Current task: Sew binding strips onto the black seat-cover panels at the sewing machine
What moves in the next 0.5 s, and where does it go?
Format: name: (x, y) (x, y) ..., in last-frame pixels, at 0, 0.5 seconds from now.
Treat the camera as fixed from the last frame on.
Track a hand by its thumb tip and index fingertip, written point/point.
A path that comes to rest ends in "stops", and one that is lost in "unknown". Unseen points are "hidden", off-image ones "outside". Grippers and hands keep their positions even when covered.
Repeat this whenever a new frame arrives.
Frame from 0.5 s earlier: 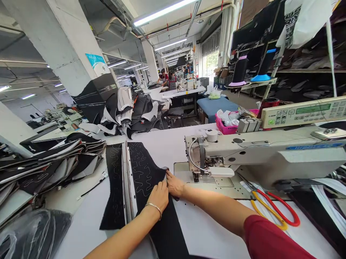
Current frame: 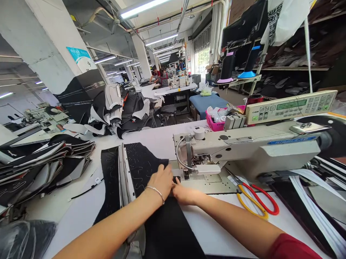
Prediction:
black seat-cover panel with wavy stitching: (142, 194) (153, 193)
left hand: (167, 178)/(170, 177) (172, 197)/(178, 190)

